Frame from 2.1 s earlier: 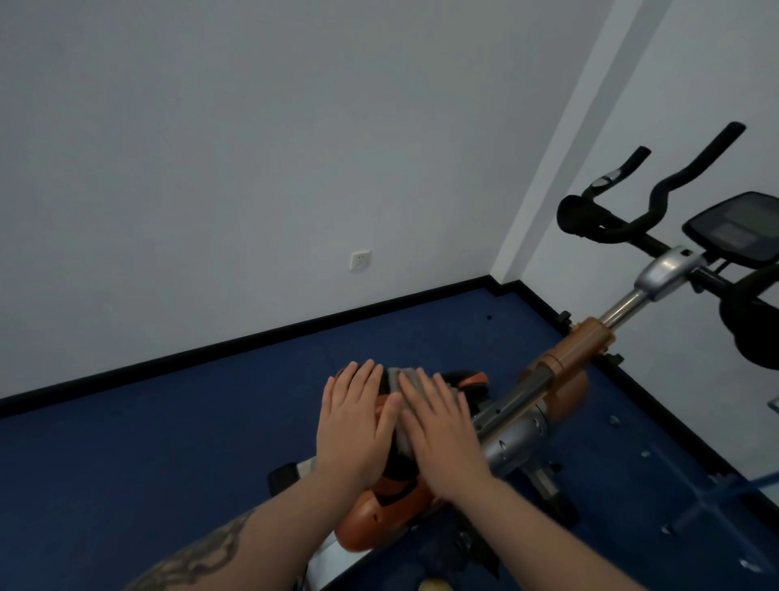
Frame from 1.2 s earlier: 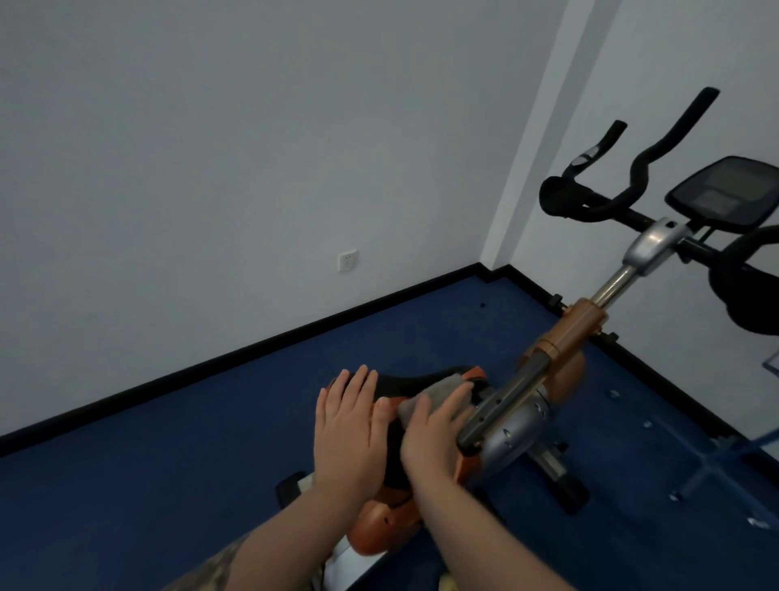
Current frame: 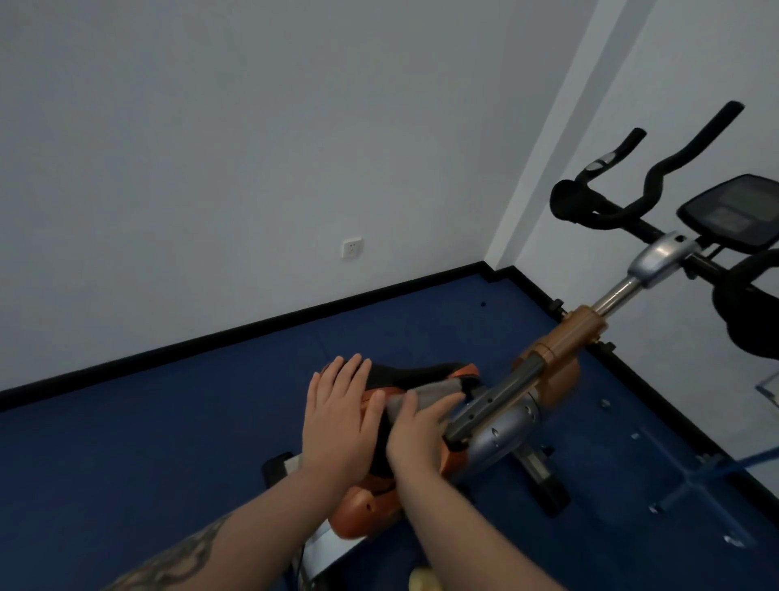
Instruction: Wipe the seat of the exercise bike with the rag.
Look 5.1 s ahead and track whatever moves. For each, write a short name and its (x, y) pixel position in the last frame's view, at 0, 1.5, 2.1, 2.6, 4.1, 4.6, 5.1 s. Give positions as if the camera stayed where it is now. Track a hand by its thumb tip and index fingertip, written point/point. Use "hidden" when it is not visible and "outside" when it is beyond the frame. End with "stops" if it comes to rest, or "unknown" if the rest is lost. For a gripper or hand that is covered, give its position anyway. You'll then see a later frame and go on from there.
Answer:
gray cleaning rag: (426, 401) (437, 379) (386, 373) (384, 381) (330, 407) (333, 411) (322, 384)
left hand: (377, 389)/(368, 354) (361, 385)/(334, 362) (361, 396)/(330, 366) (360, 396)/(332, 365) (361, 446)/(322, 429) (361, 445)/(313, 430) (360, 441)/(336, 411)
right hand: (414, 390)/(462, 392) (437, 377)/(420, 371) (402, 376)/(384, 365) (391, 379)/(379, 364) (318, 419)/(303, 415) (328, 416)/(308, 417) (316, 369)/(304, 374)

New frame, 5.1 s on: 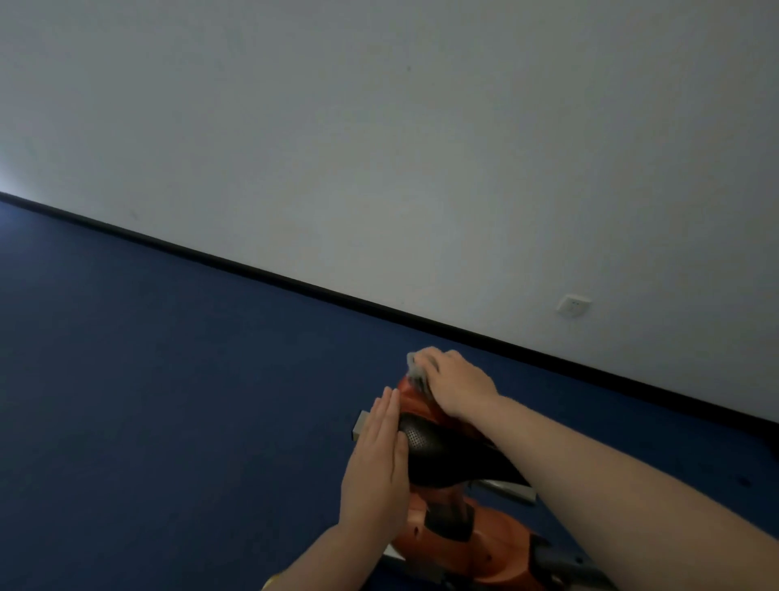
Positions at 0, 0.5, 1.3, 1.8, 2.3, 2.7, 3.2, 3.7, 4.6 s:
gray cleaning rag: (419, 373) (431, 376) (499, 433) (568, 459) (522, 444) (494, 438) (458, 439) (467, 446) (528, 442)
left hand: (403, 428)/(399, 388) (418, 416)/(411, 373) (450, 377)/(459, 359) (449, 381)/(458, 361) (440, 373)/(455, 365) (436, 368)/(459, 366) (432, 373)/(458, 368) (436, 377)/(460, 369) (445, 387)/(462, 367)
right hand: (419, 356)/(414, 357) (442, 356)/(441, 365) (505, 412)/(501, 417) (584, 465)/(582, 461) (512, 426)/(569, 458) (485, 421)/(540, 438) (442, 420)/(495, 431) (462, 428)/(518, 472) (521, 431)/(530, 433)

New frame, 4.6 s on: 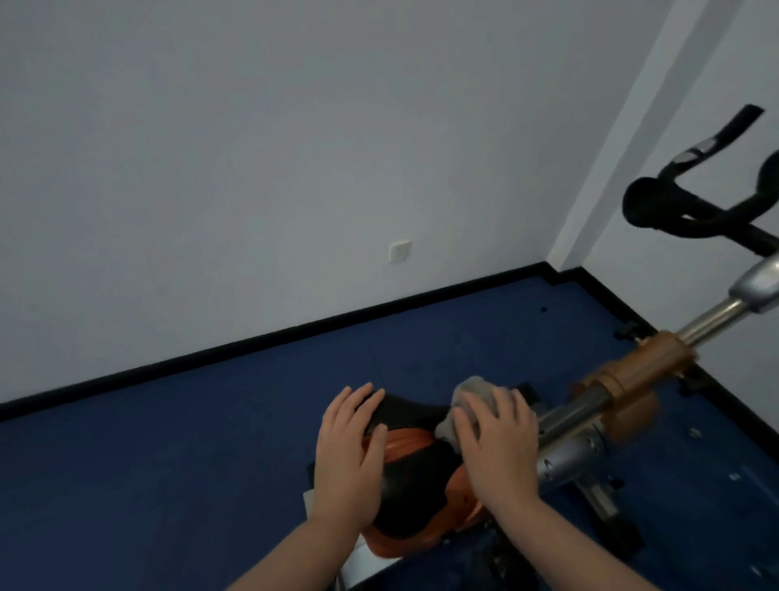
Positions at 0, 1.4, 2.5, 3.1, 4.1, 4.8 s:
gray cleaning rag: (469, 408) (412, 406) (349, 420) (369, 420) (401, 461) (387, 462)
left hand: (381, 417)/(383, 385) (370, 443)/(340, 408) (359, 468)/(338, 438) (365, 464)/(341, 426) (382, 439)/(371, 390) (352, 425)/(373, 397)
right hand: (462, 406)/(462, 398) (422, 404)/(415, 395) (345, 419)/(324, 414) (374, 427)/(341, 408) (380, 473)/(397, 414) (341, 497)/(381, 432)

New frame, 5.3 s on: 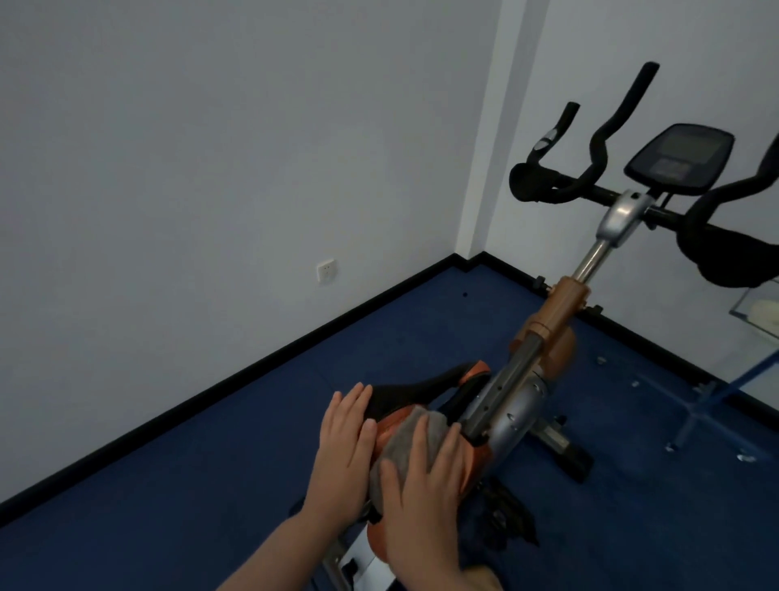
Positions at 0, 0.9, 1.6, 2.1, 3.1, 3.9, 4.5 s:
gray cleaning rag: (409, 448) (434, 424) (468, 376) (432, 393) (360, 439) (355, 436) (384, 401)
left hand: (368, 420)/(371, 385) (383, 401)/(375, 373) (384, 399)/(375, 374) (384, 401)/(373, 373) (413, 464)/(357, 475) (415, 464)/(342, 480) (372, 405)/(345, 385)
right hand: (380, 454)/(430, 411) (422, 415)/(470, 410) (463, 362)/(480, 347) (426, 376)/(413, 365) (340, 451)/(343, 465) (340, 437)/(325, 444) (376, 385)/(368, 377)

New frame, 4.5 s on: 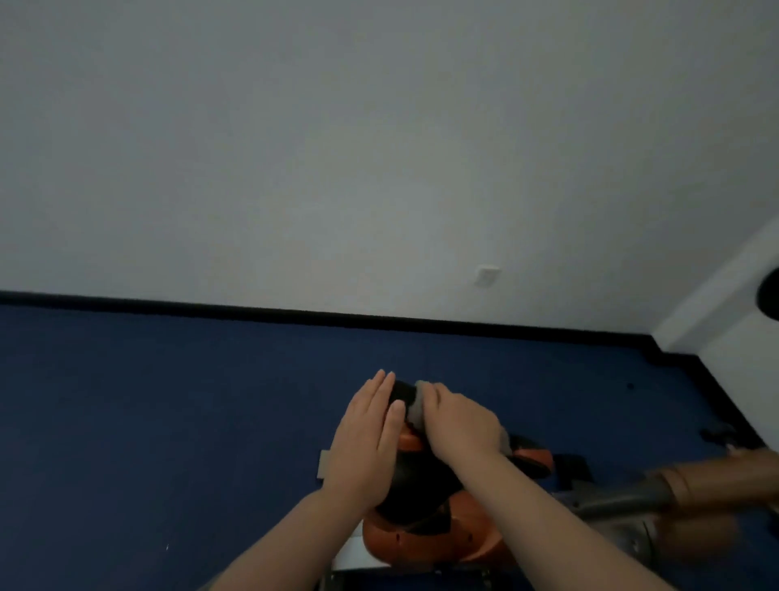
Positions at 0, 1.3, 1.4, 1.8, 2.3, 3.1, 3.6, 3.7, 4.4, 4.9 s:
gray cleaning rag: (422, 411) (404, 443) (401, 451) (444, 464) (458, 451) (491, 438) (475, 423) (473, 427) (475, 428) (463, 423)
left hand: (396, 402)/(392, 371) (412, 395)/(423, 396) (418, 387)/(421, 395) (426, 383)/(441, 395) (428, 388)/(436, 402) (434, 407)/(441, 396) (430, 400)/(440, 390) (428, 399)/(439, 390) (419, 377)/(426, 386) (418, 385)/(413, 371)
right hand: (423, 392)/(425, 381) (395, 442)/(454, 439) (384, 443)/(438, 448) (435, 452)/(495, 479) (440, 433)/(509, 465) (465, 421)/(521, 430) (465, 419)/(474, 405) (481, 424)/(479, 410) (462, 408)/(463, 423) (447, 395)/(449, 400)

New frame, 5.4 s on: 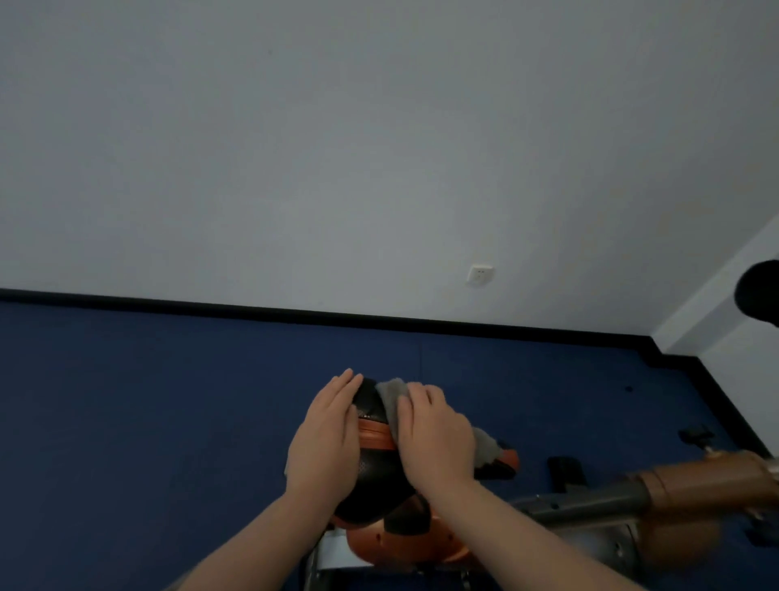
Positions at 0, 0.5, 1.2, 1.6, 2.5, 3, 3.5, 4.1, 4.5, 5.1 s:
gray cleaning rag: (420, 422) (423, 427) (434, 415) (440, 417) (451, 439) (438, 433) (430, 424) (373, 427) (374, 427) (341, 437)
left hand: (352, 403)/(360, 370) (351, 404)/(354, 372) (351, 399)/(354, 368) (351, 399)/(354, 368) (349, 403)/(356, 370) (355, 403)/(361, 371) (364, 400)/(378, 373) (350, 381)/(384, 381) (373, 381)/(399, 378) (376, 382)/(397, 385)
right hand: (403, 396)/(405, 392) (408, 408)/(407, 399) (445, 406)/(450, 420) (445, 409)/(452, 416) (429, 427)/(423, 380) (431, 400)/(430, 391) (428, 407)/(455, 385) (364, 413)/(409, 400) (366, 413)/(403, 393) (337, 430)/(386, 410)

